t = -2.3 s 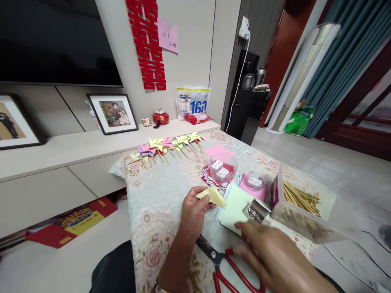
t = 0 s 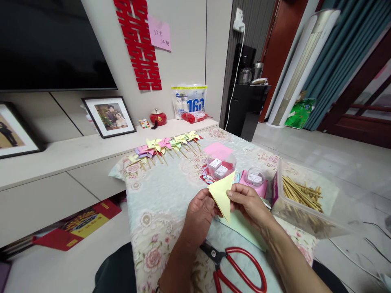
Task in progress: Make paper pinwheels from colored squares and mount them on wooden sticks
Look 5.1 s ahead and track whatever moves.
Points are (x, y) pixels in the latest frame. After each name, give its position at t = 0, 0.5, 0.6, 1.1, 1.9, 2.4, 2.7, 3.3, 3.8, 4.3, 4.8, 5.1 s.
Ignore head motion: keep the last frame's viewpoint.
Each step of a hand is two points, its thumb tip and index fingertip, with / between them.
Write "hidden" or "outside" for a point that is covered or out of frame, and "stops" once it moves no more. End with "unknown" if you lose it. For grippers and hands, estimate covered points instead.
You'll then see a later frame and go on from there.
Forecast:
yellow paper square: (222, 194) (221, 193) (219, 194) (213, 197) (224, 208) (224, 193) (220, 192) (214, 196) (210, 197) (208, 195) stops
left hand: (216, 198)/(217, 193) (219, 199)/(219, 193) (221, 199)/(219, 191) (223, 201)/(220, 193) (228, 207)/(226, 202) (206, 191)/(218, 186) (220, 198)/(220, 183) (218, 195)/(214, 184) (215, 195)/(212, 185) stops
right hand: (226, 192)/(231, 199) (226, 193)/(230, 199) (223, 194)/(227, 200) (220, 197)/(218, 199) (227, 197)/(226, 186) (234, 185)/(236, 178) (231, 187)/(234, 180) (223, 193)/(226, 185) (228, 194)/(229, 182) (218, 208)/(210, 211) (218, 215)/(206, 216) (215, 215)/(207, 216)

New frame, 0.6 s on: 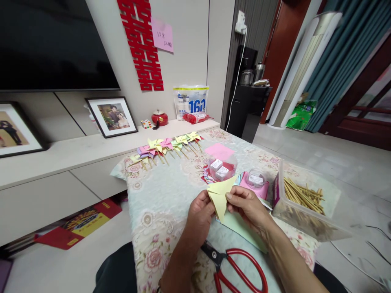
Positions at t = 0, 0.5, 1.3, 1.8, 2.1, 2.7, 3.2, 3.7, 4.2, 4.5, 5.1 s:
yellow paper square: (221, 195) (214, 198) (225, 209) (226, 193) (222, 193) (215, 197) (211, 197) (209, 196) (208, 195) (209, 194) (211, 192)
left hand: (222, 200)/(220, 192) (224, 202)/(221, 194) (229, 208)/(227, 203) (207, 192)/(219, 186) (221, 199)/(222, 183) (219, 196)/(215, 185) (217, 195)/(213, 186) (214, 195)/(212, 186) (213, 194)/(210, 185) (214, 195)/(212, 186) (215, 198)/(217, 191)
right hand: (225, 195)/(228, 201) (221, 198)/(219, 200) (228, 198)/(227, 187) (236, 186)/(237, 179) (233, 188)/(235, 181) (225, 193)/(227, 186) (229, 194)/(230, 183) (219, 209)/(211, 211) (219, 216)/(207, 216) (216, 216)/(208, 216) (217, 208)/(216, 214)

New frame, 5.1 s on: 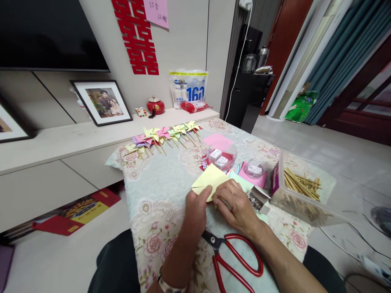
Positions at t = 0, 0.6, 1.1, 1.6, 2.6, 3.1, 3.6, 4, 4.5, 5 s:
left hand: (215, 187)/(216, 181) (216, 188)/(219, 193) (219, 189)/(222, 187) (214, 187)/(213, 182) (217, 189)/(217, 196) (215, 188)/(218, 187) (215, 187)/(213, 189) (217, 188)/(217, 191) (216, 190)/(216, 196) (218, 192)/(217, 198)
right hand: (217, 197)/(215, 203) (222, 190)/(222, 196) (223, 190)/(223, 194) (220, 201)/(211, 202) (222, 192)/(224, 199) (223, 194)/(222, 197) (217, 199)/(214, 202) (219, 195)/(220, 201) (221, 193)/(223, 200) (221, 193)/(224, 200)

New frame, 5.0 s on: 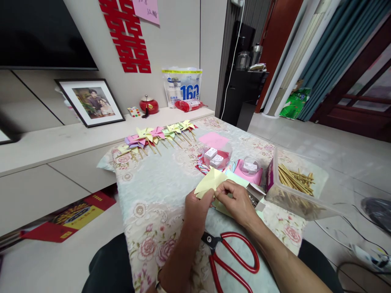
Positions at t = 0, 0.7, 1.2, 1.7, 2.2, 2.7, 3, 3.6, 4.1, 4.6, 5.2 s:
yellow paper square: (211, 183) (209, 184) (220, 197) (220, 199) (221, 191) (217, 191) (212, 189) (209, 188) (209, 188) (211, 188) (209, 185)
left hand: (214, 191)/(212, 197) (211, 189)/(208, 199) (220, 200)/(215, 207) (221, 203)/(219, 205) (222, 194)/(223, 189) (218, 191)/(219, 185) (213, 189)/(214, 184) (212, 189)/(211, 184) (211, 190)/(211, 184) (215, 193)/(215, 187) (213, 189)/(212, 186)
right hand: (217, 191)/(220, 198) (222, 186)/(223, 190) (224, 198)/(219, 172) (227, 199)/(221, 168) (223, 191)/(229, 161) (222, 188)/(228, 162) (225, 187)/(223, 183) (221, 197)/(214, 198) (219, 199)/(214, 201) (216, 196)/(216, 199) (218, 190)/(218, 196)

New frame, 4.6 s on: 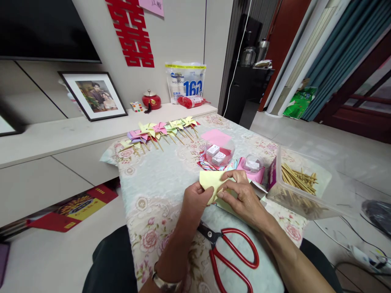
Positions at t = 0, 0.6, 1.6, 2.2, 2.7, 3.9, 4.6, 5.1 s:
yellow paper square: (213, 184) (211, 181) (213, 181) (214, 184) (215, 185) (216, 184) (222, 196) (228, 210)
left hand: (216, 189)/(217, 183) (215, 185)/(214, 183) (216, 187)/(215, 181) (217, 190)/(217, 185) (219, 192)/(218, 187) (220, 192)/(220, 188) (224, 197)/(224, 196) (227, 211)/(230, 208)
right hand: (218, 192)/(218, 195) (221, 187)/(220, 192) (220, 188)/(219, 194) (223, 192)/(224, 199) (224, 192)/(226, 199) (224, 192)/(227, 199) (238, 180)/(236, 166) (227, 205)/(219, 173)

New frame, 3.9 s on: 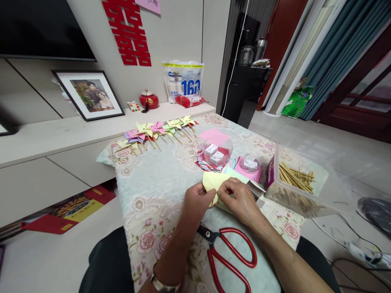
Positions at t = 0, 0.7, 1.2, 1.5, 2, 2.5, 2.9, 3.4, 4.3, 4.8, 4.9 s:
yellow paper square: (214, 184) (220, 195) (226, 210) (225, 209) (223, 193) (218, 189) (217, 190) (210, 187) stops
left hand: (218, 192)/(218, 188) (221, 197)/(222, 196) (225, 211)/(228, 207) (226, 213)/(224, 212) (209, 181)/(217, 189) (223, 188)/(220, 183) (219, 189)/(218, 186) (212, 186)/(214, 183) stops
right hand: (222, 192)/(225, 199) (235, 179)/(234, 165) (225, 205)/(217, 172) (228, 209)/(215, 174) (225, 194)/(224, 162) (219, 188)/(226, 161) (218, 188)/(221, 166) (225, 186)/(225, 164) (221, 196)/(217, 200) (224, 193)/(216, 194) (226, 193)/(216, 195)

